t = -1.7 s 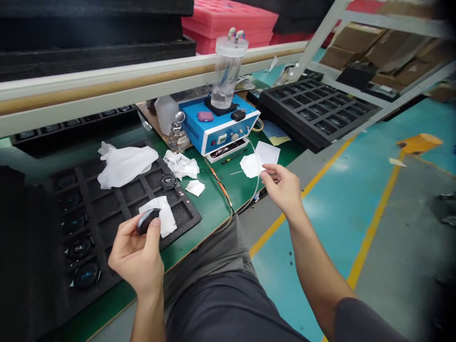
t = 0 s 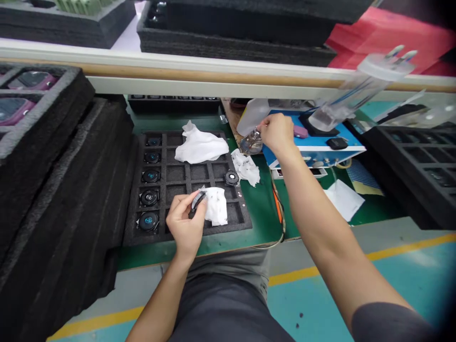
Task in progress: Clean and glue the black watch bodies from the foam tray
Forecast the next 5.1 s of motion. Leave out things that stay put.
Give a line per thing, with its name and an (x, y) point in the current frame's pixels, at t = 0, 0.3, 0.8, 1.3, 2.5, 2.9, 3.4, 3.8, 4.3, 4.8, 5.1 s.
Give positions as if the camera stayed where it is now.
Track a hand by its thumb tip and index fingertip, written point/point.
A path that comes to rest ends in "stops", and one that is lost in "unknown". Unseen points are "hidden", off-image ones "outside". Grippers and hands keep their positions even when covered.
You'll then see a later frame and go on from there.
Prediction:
black round watch body: (197, 202) (200, 203) (202, 209) (199, 217) (203, 214) (197, 220) (204, 209) stops
small white wipe: (258, 129) (257, 132) (204, 208) (195, 225) (185, 222) (180, 227) (201, 206) (207, 202) (221, 196) (208, 210) (211, 210)
left hand: (204, 200)/(201, 190) (205, 202)/(203, 194) (207, 205)/(209, 206) (207, 209)/(211, 205) (209, 210)/(212, 206) (209, 210)/(213, 205) (212, 209)/(210, 203) (211, 209)/(207, 204) (211, 210)/(206, 207) (212, 210)/(208, 211) (211, 210)/(206, 211)
right hand: (261, 127)/(259, 128) (260, 129)/(259, 133) (205, 202)/(202, 207) (205, 206)/(201, 210) (204, 208)/(203, 211) (207, 208)/(205, 210) (216, 196)/(216, 199) (213, 195)/(211, 199) (221, 193)/(219, 198) (209, 202)/(207, 206) (207, 202)/(207, 205)

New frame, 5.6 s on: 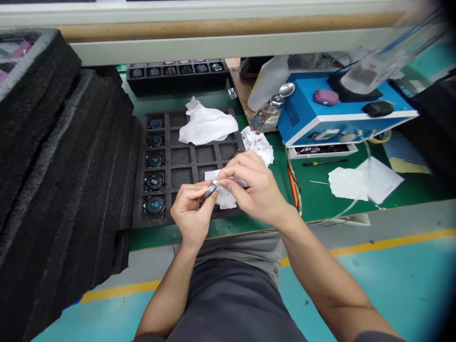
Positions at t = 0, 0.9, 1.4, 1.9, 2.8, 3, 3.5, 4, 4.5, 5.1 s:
black round watch body: (209, 192) (203, 196) (205, 193) (207, 196) (208, 193) (204, 194) (202, 189) (205, 189) (204, 190) (198, 188)
small white wipe: (216, 183) (205, 192) (214, 184) (211, 191) (227, 175) (208, 190) (215, 182) (213, 184) (210, 185) (216, 187)
left hand: (219, 191)/(209, 193) (216, 192)/(211, 194) (215, 191)/(209, 195) (215, 192)/(212, 195) (219, 191)/(210, 194) (217, 191)/(206, 195) (211, 188)/(203, 179) (215, 190)/(208, 182) (217, 191)/(207, 186) (207, 188)/(197, 184)
right hand: (219, 179)/(218, 184) (212, 183)/(213, 187) (217, 179)/(217, 185) (214, 187)/(213, 192) (228, 174)/(224, 179) (218, 180)/(214, 183) (218, 177)/(214, 180) (218, 182)/(211, 187) (216, 185)/(211, 190) (230, 181)/(226, 189)

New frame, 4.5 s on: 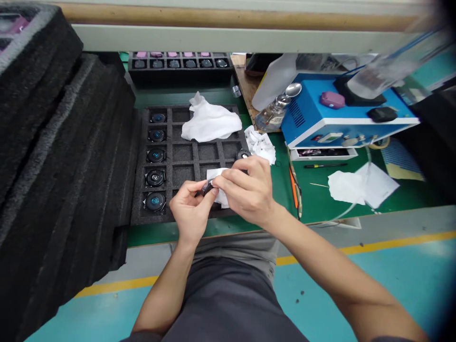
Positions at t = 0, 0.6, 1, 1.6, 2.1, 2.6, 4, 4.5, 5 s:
small white wipe: (214, 182) (220, 185) (224, 187) (219, 190) (218, 189) (228, 183) (231, 179) (218, 183) (246, 188)
left hand: (221, 189)/(211, 184) (211, 185)/(200, 181) (222, 192)/(217, 185) (223, 193)/(216, 194) (223, 190)/(212, 192) (223, 192)/(211, 195) (216, 188)/(203, 182) (221, 191)/(212, 188) (216, 189)/(208, 178)
right hand: (221, 183)/(215, 188) (234, 180)/(230, 188) (223, 184)/(219, 188) (223, 184)/(221, 187) (214, 184)/(211, 188) (226, 178)/(224, 183) (236, 174)/(232, 179) (222, 178)/(220, 183) (251, 174)/(248, 181)

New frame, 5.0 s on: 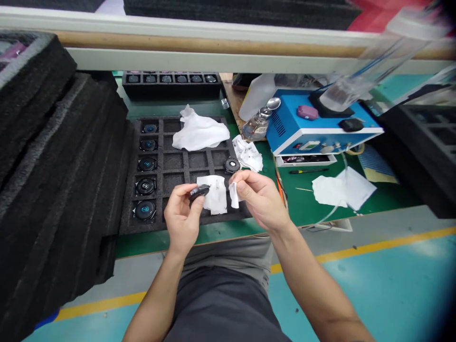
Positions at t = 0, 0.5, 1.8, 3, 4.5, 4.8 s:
black round watch body: (199, 192) (203, 196) (192, 186) (184, 182) (191, 184) (191, 183)
small white wipe: (234, 195) (214, 198) (271, 176) (254, 175) stops
thin toothpick: (304, 189) (304, 189) hidden hidden (248, 207) (249, 205)
left hand: (205, 196)/(196, 186) (209, 201)/(202, 196) (180, 184)/(184, 182) (187, 184)/(181, 179) (192, 187)/(185, 180) (193, 186)/(186, 180)
right hand: (235, 182)/(234, 188) (217, 195)/(214, 199) (270, 167)/(271, 165) (288, 183)/(287, 179) (249, 206)/(244, 205) (254, 203)/(252, 205)

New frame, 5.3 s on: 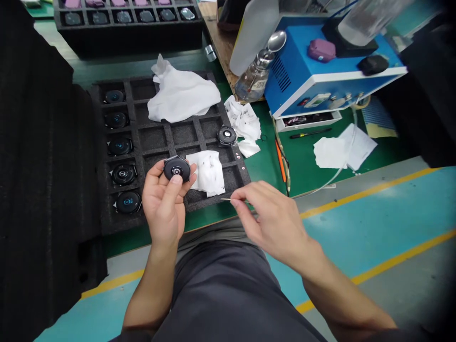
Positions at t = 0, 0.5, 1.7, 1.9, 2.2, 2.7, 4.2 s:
black round watch body: (177, 170) (181, 172) (199, 169) (199, 170) (202, 170) (206, 170) (207, 174)
thin toothpick: (227, 199) (218, 199) (226, 197) (226, 194) (226, 183) (224, 180) (222, 180)
stained white square cloth: (207, 173) (207, 173) (207, 173) (207, 173) (214, 171) (217, 167) (218, 165)
left hand: (183, 173)/(169, 165) (188, 174)/(174, 164) (207, 169)/(191, 159) (208, 171)/(192, 159) (209, 171)/(199, 160) (213, 170)/(204, 160) (213, 175)/(203, 164)
right hand: (238, 199)/(235, 204) (226, 205)/(222, 207) (235, 202)/(226, 185) (229, 196)/(221, 183) (234, 188)/(223, 184) (232, 183)/(224, 182) (227, 178)/(225, 186)

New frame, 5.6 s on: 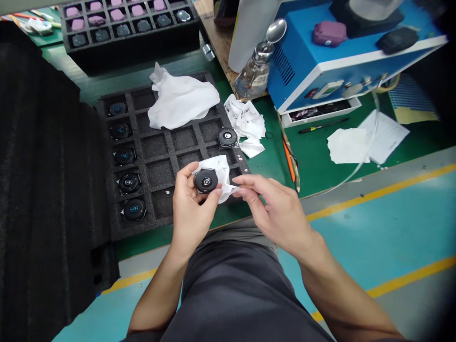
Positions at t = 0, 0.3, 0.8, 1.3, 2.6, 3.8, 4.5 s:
black round watch body: (206, 181) (205, 179) (211, 188) (210, 194) (200, 183) (203, 183) (211, 185)
thin toothpick: (234, 189) (259, 181) (238, 196) (234, 206) (236, 199) (229, 191) (229, 186)
left hand: (224, 188)/(200, 166) (225, 186)/(200, 164) (236, 198)/(200, 167) (240, 207)/(212, 174) (206, 182)/(191, 166) (211, 180)/(203, 171) (217, 184)/(209, 172)
right hand: (243, 190)/(234, 183) (267, 184)/(259, 176) (248, 196)/(242, 201) (237, 204)/(234, 209) (242, 204)/(230, 190) (239, 196)/(223, 193) (238, 190)/(227, 189)

